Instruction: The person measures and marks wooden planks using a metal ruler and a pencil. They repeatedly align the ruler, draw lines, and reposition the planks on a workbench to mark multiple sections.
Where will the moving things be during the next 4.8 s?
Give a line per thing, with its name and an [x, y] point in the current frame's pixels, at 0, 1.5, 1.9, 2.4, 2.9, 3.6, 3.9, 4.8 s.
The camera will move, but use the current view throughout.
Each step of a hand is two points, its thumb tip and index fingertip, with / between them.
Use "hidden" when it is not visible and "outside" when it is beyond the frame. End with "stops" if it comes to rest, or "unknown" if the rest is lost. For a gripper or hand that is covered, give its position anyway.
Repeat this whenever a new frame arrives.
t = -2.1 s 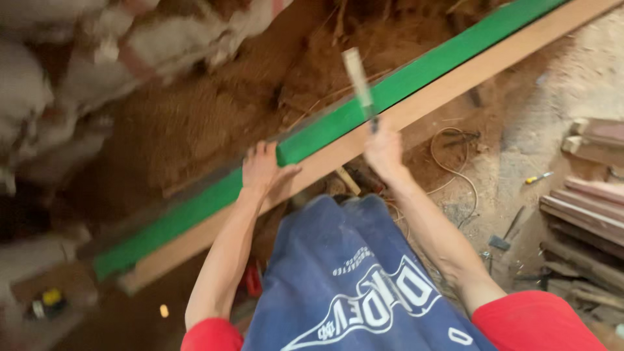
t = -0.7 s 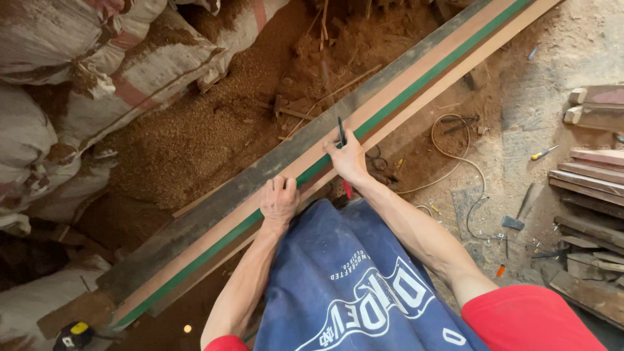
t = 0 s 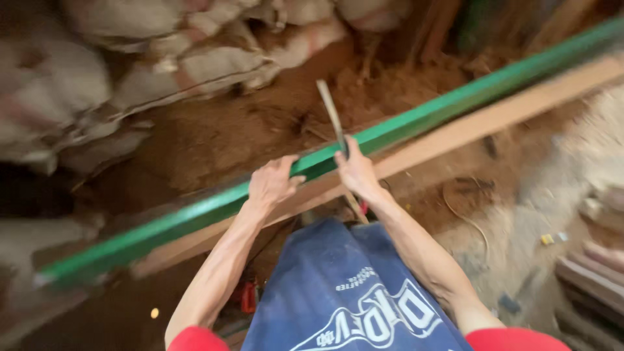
green painted plank: [317, 161] outside [287, 66] stops
bare reddish wooden plank: [390, 164] [390, 164] [390, 164] [339, 179] [348, 169] [373, 166] stops
metal try square with red handle: [336, 132] [313, 101] [340, 126] [381, 152] [395, 148] [298, 213] [181, 248] [138, 283]
black pencil: [344, 146] hidden hidden hidden hidden [320, 181] [274, 207] [235, 211]
left hand: [303, 178]/[294, 157] outside [298, 133]/[294, 126] [291, 214]/[291, 182] [310, 205]/[296, 171] [317, 256]/[312, 254] [206, 282]/[201, 277] [151, 289]/[147, 294]
right hand: [338, 153]/[346, 136] [301, 106]/[298, 102] [329, 128]/[327, 127] [374, 149]/[367, 151] [388, 148]/[374, 151] [315, 188]/[316, 198] [272, 212]/[277, 219] [232, 217]/[237, 225]

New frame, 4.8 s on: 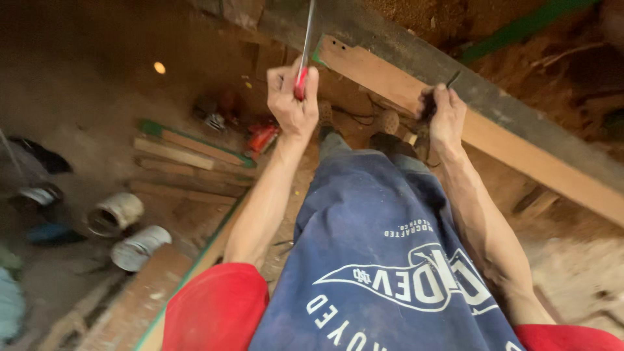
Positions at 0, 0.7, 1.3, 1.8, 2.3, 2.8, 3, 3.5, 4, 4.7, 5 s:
bare reddish wooden plank: [527, 158] [527, 158] [527, 158] [544, 173] [540, 156] [535, 150] [547, 142] [515, 124] [591, 160] [616, 173] [595, 185]
metal try square with red handle: [306, 54] [440, 63] [474, 70] [604, 94] [567, 128] [567, 118] [616, 124] [618, 171] outside outside outside
black pencil: [450, 83] [475, 63] [476, 80] [514, 111] [545, 136] [549, 121] [575, 143] [585, 179] outside outside outside
left hand: [313, 75]/[303, 75] [428, 106]/[417, 108] [448, 114]/[438, 111] [502, 151]/[519, 132] [471, 127]/[515, 112] [468, 125]/[501, 110] [484, 111]/[499, 103] [487, 113]/[503, 106] [609, 188]/[615, 172] outside outside
right hand: [442, 86]/[428, 96] [469, 60]/[468, 61] [462, 86]/[460, 91] [564, 114]/[576, 113] [540, 138]/[544, 145] [541, 130]/[546, 137] [578, 135]/[572, 144] [587, 173]/[581, 177] outside outside outside

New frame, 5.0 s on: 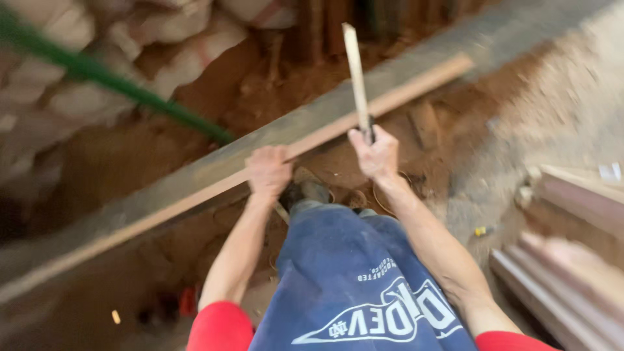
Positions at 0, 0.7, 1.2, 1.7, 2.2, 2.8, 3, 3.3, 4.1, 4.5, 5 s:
bare reddish wooden plank: [239, 178] [229, 177] [238, 175] [237, 180] [238, 184] [216, 190] [213, 196] [215, 193] [189, 206] [215, 185] [259, 168]
metal try square with red handle: [360, 98] [231, 138] [259, 131] [261, 150] [255, 147] [248, 148] [245, 151] [242, 161] [191, 222] [216, 182] [324, 112]
black pencil: [371, 132] [256, 124] [280, 124] [282, 153] [278, 166] [274, 166] [273, 167] [272, 172] [215, 219] [238, 184] [336, 120]
left hand: [292, 160]/[283, 151] [275, 157]/[261, 158] [281, 149]/[273, 150] [245, 189]/[230, 186] [243, 206]/[219, 177] [262, 191]/[237, 164] [259, 195]/[236, 167] [259, 190]/[229, 166] [263, 262]/[257, 262] [264, 212]/[256, 207] [336, 154]/[317, 123]
right hand: [352, 131]/[364, 143] [258, 146]/[274, 147] [277, 143]/[291, 129] [289, 163]/[287, 147] [290, 176]/[280, 155] [276, 178]/[276, 155] [274, 177]/[276, 157] [273, 174]/[273, 160] [220, 220]/[218, 208] [243, 183]/[236, 176] [347, 122]/[344, 114]

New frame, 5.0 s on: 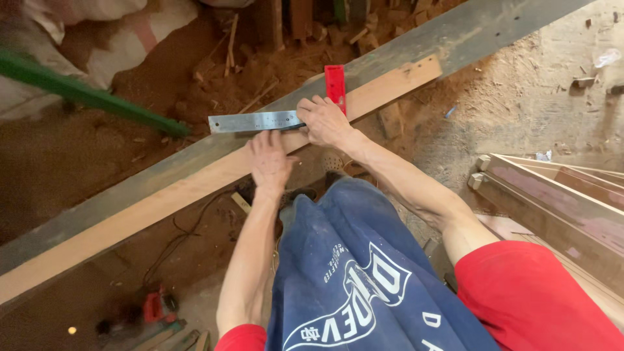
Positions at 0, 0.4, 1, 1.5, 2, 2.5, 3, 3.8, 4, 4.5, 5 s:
bare reddish wooden plank: [215, 177] [208, 186] [219, 175] [147, 209] stops
metal try square with red handle: [283, 120] [279, 117] [279, 124] [270, 136] stops
black pencil: [295, 126] [296, 116] [289, 128] [260, 222] [255, 331] outside outside outside outside outside [186, 301]
grooved plank with green edge stripe: outside outside outside outside outside outside outside outside outside [162, 320] [168, 244]
left hand: [297, 160]/[276, 128] [295, 166]/[278, 133] [293, 180]/[274, 165] [271, 234]/[257, 227] [296, 350]/outside outside outside outside outside outside [51, 347]/[77, 321]
right hand: [307, 128]/[304, 120] [305, 124]/[305, 110] [290, 128]/[287, 118] [267, 229]/[265, 220] [271, 330]/[263, 323] outside outside outside outside outside [205, 303]/[185, 293]

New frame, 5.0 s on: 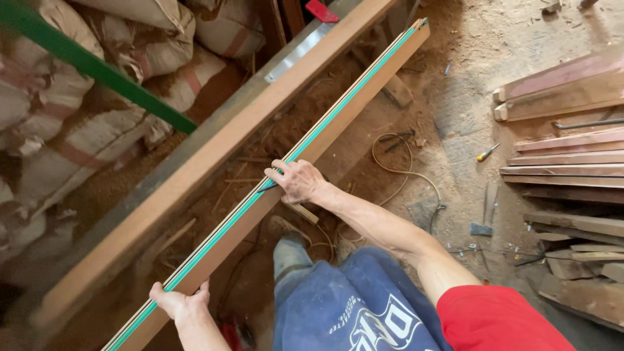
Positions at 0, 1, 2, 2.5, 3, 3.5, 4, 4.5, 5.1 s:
black pencil: [270, 187] [247, 131] [187, 146] [245, 105] [299, 87] [298, 85] [306, 59] [347, 33] [336, 38]
grooved plank with green edge stripe: [239, 219] [215, 157] [79, 134] [204, 102] [206, 141] [206, 134] [239, 97] [278, 58] [275, 60]
left hand: [155, 283]/[174, 271] [155, 214]/[158, 207] [11, 123]/outside [217, 122]/[201, 120] [214, 173]/[204, 151] [227, 157]/[211, 134] [277, 110]/[260, 89] [300, 85]/[287, 71] [296, 95]/[289, 76]
right hand: [287, 194]/[268, 171] [258, 124]/[252, 119] [192, 162]/[178, 131] [228, 120]/[237, 94] [271, 85]/[301, 94] [274, 87]/[301, 91] [296, 71]/[310, 79] [345, 39]/[351, 42] [341, 40]/[342, 43]

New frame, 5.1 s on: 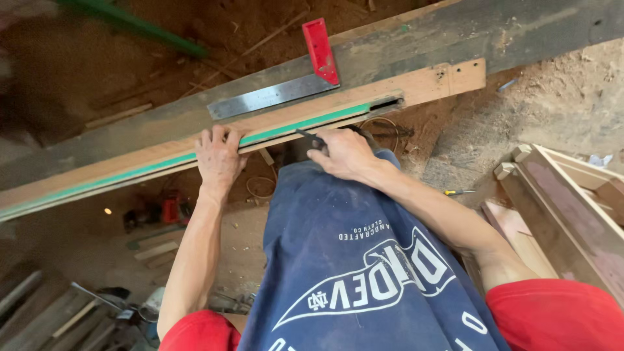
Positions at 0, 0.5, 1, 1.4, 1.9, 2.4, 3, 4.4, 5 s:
metal try square with red handle: [288, 93] [288, 93] [285, 94] [290, 92] [349, 53] [415, 101] [342, 99] [359, 75] [366, 81]
black pencil: [312, 137] [279, 84] [249, 72] [271, 78] [331, 7] hidden hidden [386, 116] [432, 126]
grooved plank with green edge stripe: [210, 156] [197, 160] [189, 162] [188, 164] [197, 151] [224, 134] [228, 134] [244, 123] [253, 117]
left hand: [246, 155]/[243, 133] [276, 148]/[267, 127] [275, 147]/[267, 127] [278, 145]/[266, 127] [289, 139]/[264, 122] [298, 116]/[274, 109] [318, 155]/[314, 112] [332, 145]/[365, 110] [341, 141]/[367, 109]
right hand: [311, 155]/[318, 144] [275, 108]/[282, 91] [259, 100]/[263, 72] [296, 91]/[288, 73] [313, 21]/[323, 24] [445, 93]/[401, 110] [353, 87]/[329, 111] [367, 114]/[365, 115] [436, 117]/[416, 115]

